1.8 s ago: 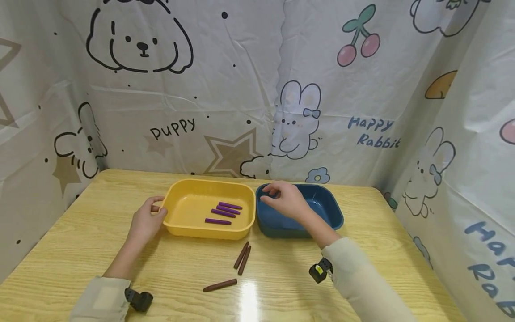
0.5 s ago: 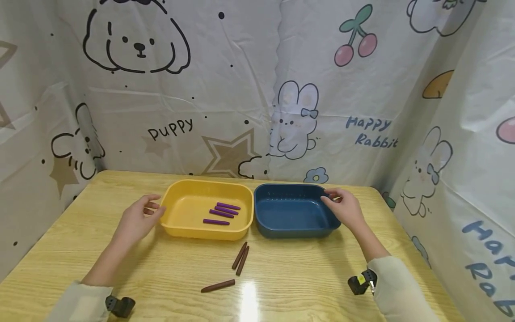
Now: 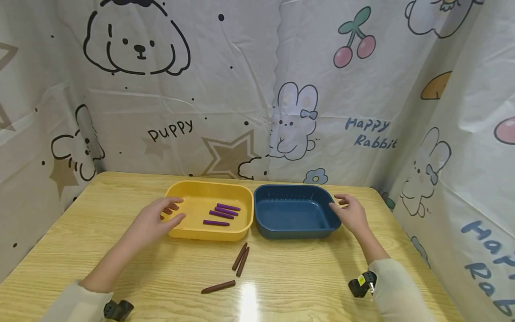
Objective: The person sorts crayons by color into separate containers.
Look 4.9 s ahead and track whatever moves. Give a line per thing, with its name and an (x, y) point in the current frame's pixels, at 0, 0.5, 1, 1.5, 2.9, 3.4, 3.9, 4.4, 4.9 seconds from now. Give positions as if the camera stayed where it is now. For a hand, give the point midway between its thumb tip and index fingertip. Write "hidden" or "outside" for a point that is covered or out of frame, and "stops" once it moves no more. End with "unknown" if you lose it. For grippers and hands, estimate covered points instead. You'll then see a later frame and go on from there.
brown crayon: (218, 287) (218, 287) (218, 287) (223, 285) (230, 247) (238, 229) (242, 217) (251, 208) (261, 201)
left hand: (185, 208) (217, 235) (236, 281) (229, 284) (235, 247) (244, 230) (248, 219) (256, 210) (265, 203)

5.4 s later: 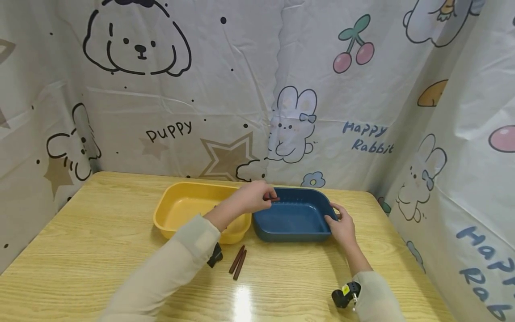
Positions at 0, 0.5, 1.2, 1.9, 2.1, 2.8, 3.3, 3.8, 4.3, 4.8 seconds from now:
brown crayon: (271, 199) (273, 199) (277, 202) (272, 216) stops
left hand: (272, 201) (274, 201) (277, 203) (275, 203) (274, 205) (267, 212) (260, 221) (250, 234) (243, 255) (238, 259)

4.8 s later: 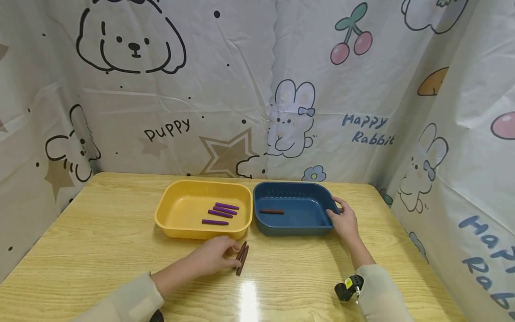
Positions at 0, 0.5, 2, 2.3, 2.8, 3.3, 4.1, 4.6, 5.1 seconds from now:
brown crayon: (241, 252) (240, 252) (238, 249) (237, 248) (242, 235) (246, 217) (255, 202) (261, 198) (268, 194)
left hand: (240, 256) (238, 255) (233, 252) (233, 250) (236, 237) (242, 220) (251, 206) (258, 199) (264, 197)

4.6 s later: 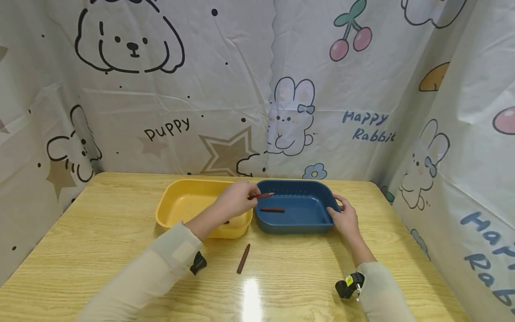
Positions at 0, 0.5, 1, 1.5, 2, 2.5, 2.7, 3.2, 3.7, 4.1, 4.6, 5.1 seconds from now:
brown crayon: (261, 196) (268, 193) (272, 192) (273, 194) (275, 195) (273, 207) stops
left hand: (258, 198) (264, 195) (268, 194) (269, 195) (271, 196) (273, 197) (273, 198) (269, 202) (264, 208) (258, 219) (254, 233) (251, 248)

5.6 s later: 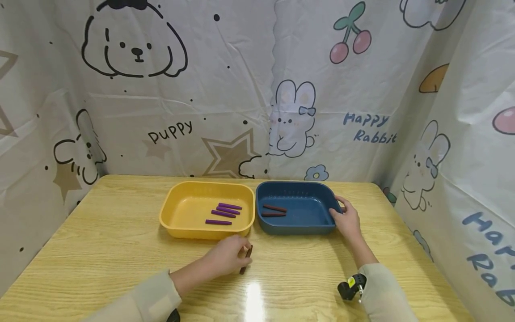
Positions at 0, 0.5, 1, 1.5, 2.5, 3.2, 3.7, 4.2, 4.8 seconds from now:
brown crayon: (246, 259) (248, 256) (251, 258) (255, 253) (270, 224) (279, 211) (281, 212) (283, 213) (277, 219)
left hand: (250, 253) (248, 259) (247, 260) (252, 255) (267, 226) (275, 214) (278, 214) (279, 214) (278, 207)

